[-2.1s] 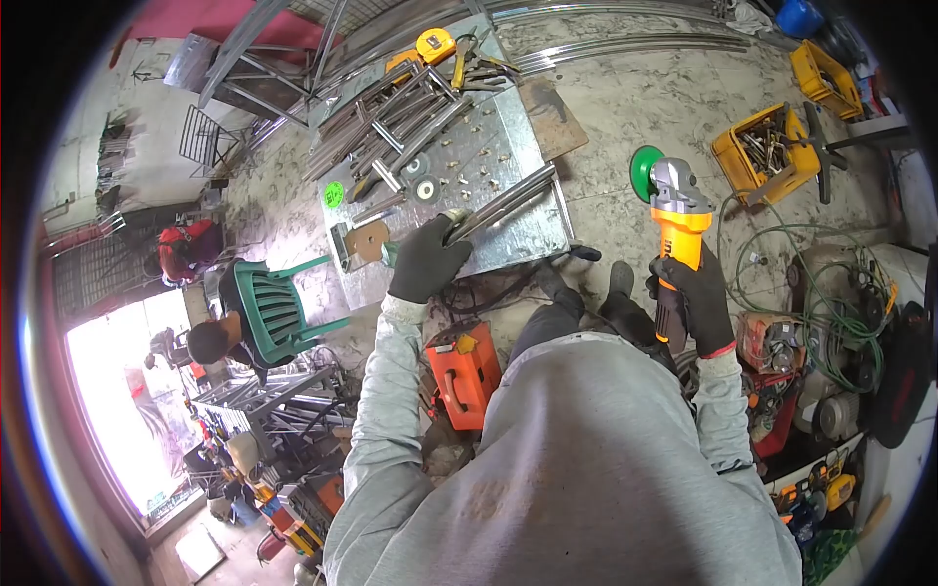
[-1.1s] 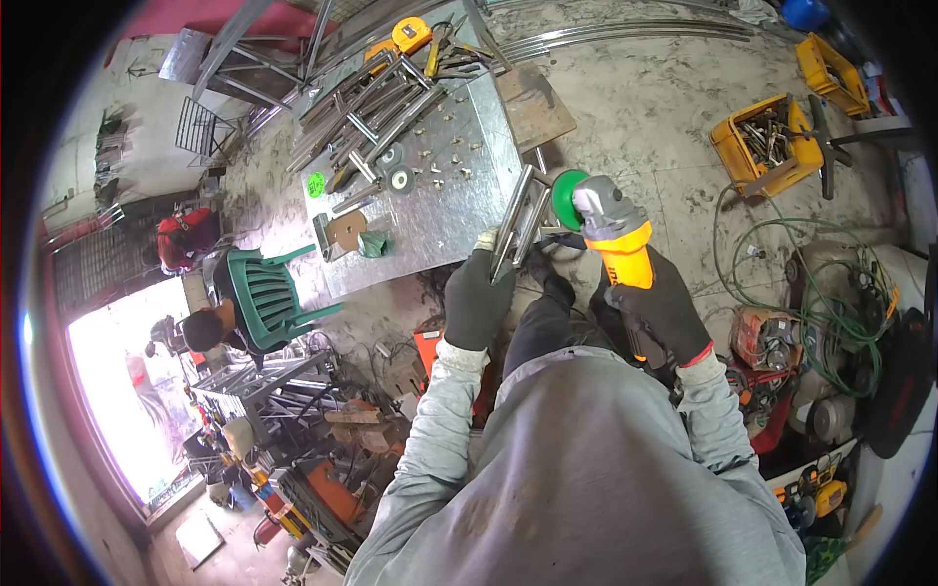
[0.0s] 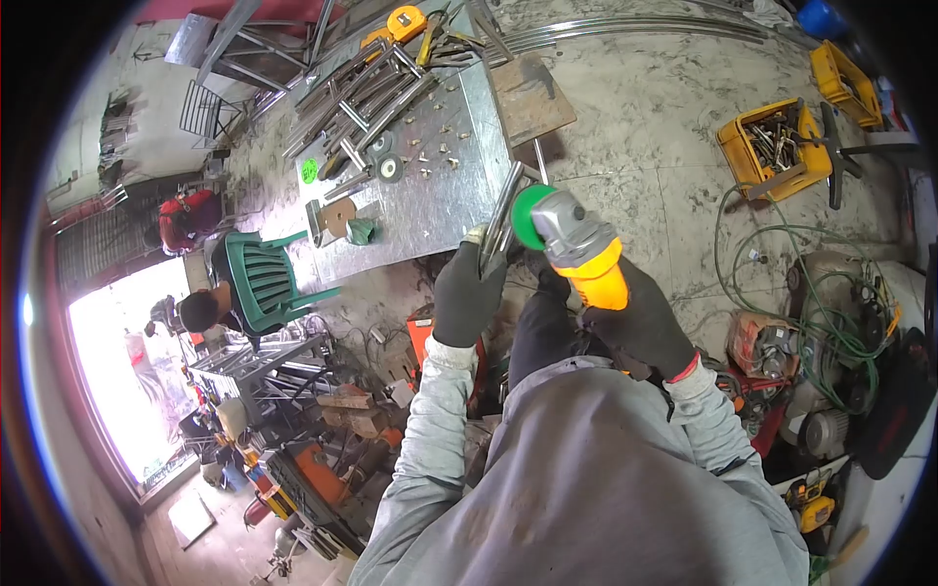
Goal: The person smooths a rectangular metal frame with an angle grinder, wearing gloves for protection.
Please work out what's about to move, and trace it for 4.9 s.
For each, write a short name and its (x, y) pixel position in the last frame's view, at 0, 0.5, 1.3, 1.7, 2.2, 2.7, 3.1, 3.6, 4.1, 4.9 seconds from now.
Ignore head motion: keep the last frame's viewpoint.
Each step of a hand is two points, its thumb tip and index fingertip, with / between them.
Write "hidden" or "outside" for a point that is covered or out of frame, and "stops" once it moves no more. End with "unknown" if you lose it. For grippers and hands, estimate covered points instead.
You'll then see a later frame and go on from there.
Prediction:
yellow angle grinder with green disc: (589, 261) (566, 245) (576, 255) (589, 248) (581, 261) (572, 239) (559, 248) (546, 233) (541, 247) (537, 226)
rectangular steel tube frame: (503, 220) (500, 240) (512, 236) (518, 231) (518, 236) (510, 237) (498, 235) (490, 234) (487, 237) (483, 228)
left hand: (502, 258)/(486, 232) (510, 263)/(489, 234) (514, 265)/(497, 239) (518, 266)/(501, 237) (520, 267)/(502, 243) (514, 264)/(493, 237) (506, 259)/(487, 234) (500, 259)/(484, 234) (503, 262)/(485, 236) (489, 258)/(482, 244)
right hand: (585, 315)/(588, 269) (569, 298)/(571, 256) (580, 304)/(590, 271) (588, 301)/(602, 270) (587, 304)/(604, 274) (573, 298)/(583, 257) (564, 297)/(575, 256) (553, 293)/(559, 257) (550, 294)/(557, 253) (537, 282)/(532, 240)

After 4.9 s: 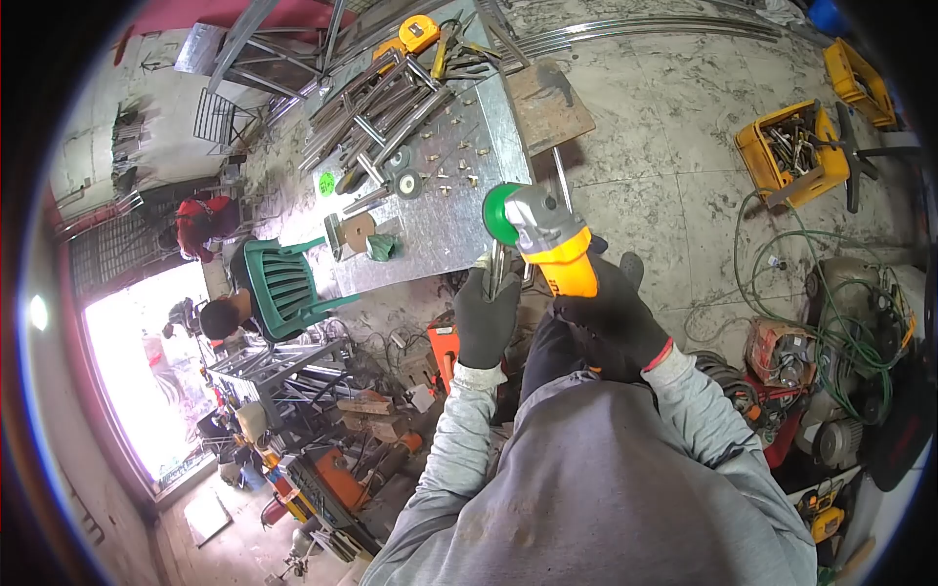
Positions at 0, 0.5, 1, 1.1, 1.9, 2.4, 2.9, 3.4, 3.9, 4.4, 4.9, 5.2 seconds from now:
yellow angle grinder with green disc: (558, 252) (557, 259) (556, 254) (556, 250) (559, 258) (571, 270) (583, 264) (613, 254) (587, 269) (583, 276) (570, 285) (566, 269)
rectangular steel tube frame: (504, 249) (504, 242) (501, 245) (503, 244) (503, 247) (509, 234) (517, 248) (519, 239) (521, 264) (525, 265) (517, 257) (508, 259)
left hand: (510, 279)/(503, 264) (507, 277)/(504, 266) (505, 278)/(500, 271) (504, 279)/(500, 271) (512, 281)/(502, 263) (514, 281)/(496, 255) (521, 283)/(499, 255) (517, 282)/(497, 254) (526, 287)/(508, 259) (529, 288)/(511, 258) (524, 283)/(506, 255) (515, 280)/(500, 256)
right hand: (558, 309)/(553, 265) (560, 306)/(546, 277) (567, 299)/(549, 281) (576, 291)/(557, 275) (563, 314)/(556, 272) (580, 317)/(581, 275) (587, 314)/(593, 273) (604, 310)/(613, 267) (587, 324)/(600, 279) (587, 325)/(602, 277) (580, 328)/(589, 281) (571, 311)/(576, 262)

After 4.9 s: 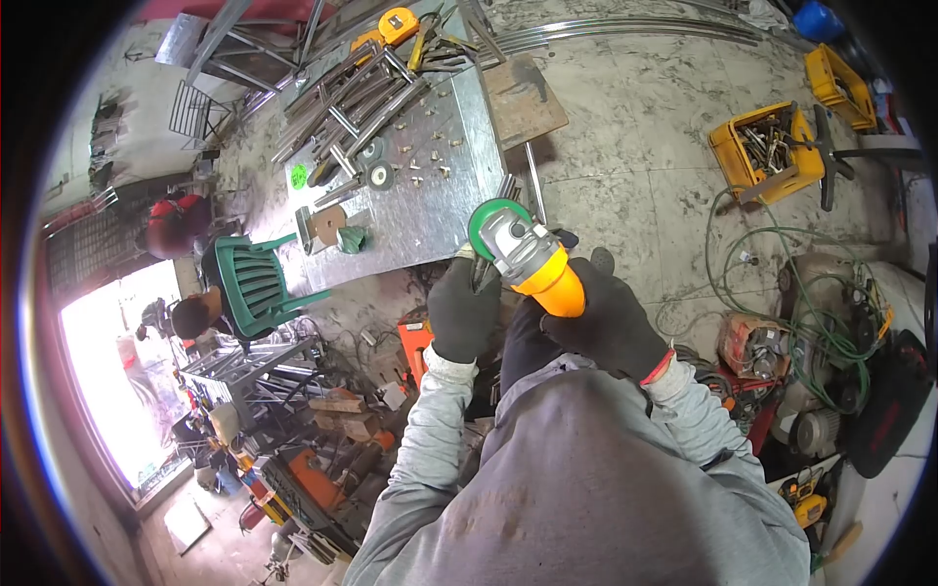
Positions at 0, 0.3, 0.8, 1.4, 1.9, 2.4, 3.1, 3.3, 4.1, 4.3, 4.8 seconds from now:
yellow angle grinder with green disc: (542, 272) (538, 257) (517, 247) (513, 229) (518, 241) (519, 243) (580, 244) (617, 241) (556, 257) (565, 223) (573, 199)
rectangular steel tube frame: (488, 246) (479, 249) (469, 232) (467, 230) (470, 225) (471, 221) (478, 218) (492, 226) (484, 234) (483, 232) (484, 225)
left hand: (495, 273)/(477, 245) (487, 270)/(471, 246) (469, 265)/(462, 250) (463, 264)/(458, 248) (462, 262)/(461, 248) (460, 261)/(460, 247) (470, 262)/(457, 236) (479, 270)/(468, 239) (487, 278)/(471, 248) (482, 276)/(468, 246) (480, 272)/(466, 240)
right hand: (552, 316)/(561, 269) (543, 299)/(548, 250) (524, 291)/(518, 253) (517, 285)/(504, 248) (521, 284)/(508, 250) (532, 269)/(517, 249) (578, 299)/(569, 259) (606, 288)/(615, 250) (567, 303)/(581, 265) (569, 286)/(585, 245) (576, 264)/(598, 233)

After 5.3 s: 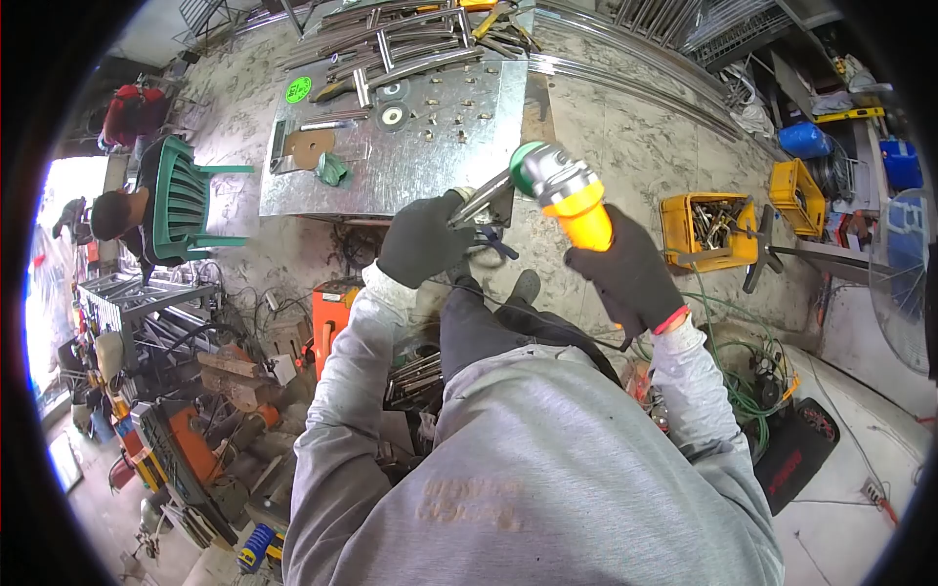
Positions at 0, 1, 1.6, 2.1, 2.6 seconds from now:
yellow angle grinder with green disc: (573, 202) (586, 162) (560, 162) (557, 158) (566, 152)
rectangular steel tube frame: (488, 195) (482, 173) (477, 173) stops
left hand: (470, 229)/(465, 200) (458, 206)/(453, 186) (452, 195)/(447, 183) (445, 188)/(441, 178) (448, 185)/(443, 176)
right hand: (573, 255)/(586, 228) (577, 210)/(589, 194) (555, 208)/(567, 189) (550, 202)/(561, 180) (555, 195)/(565, 175)

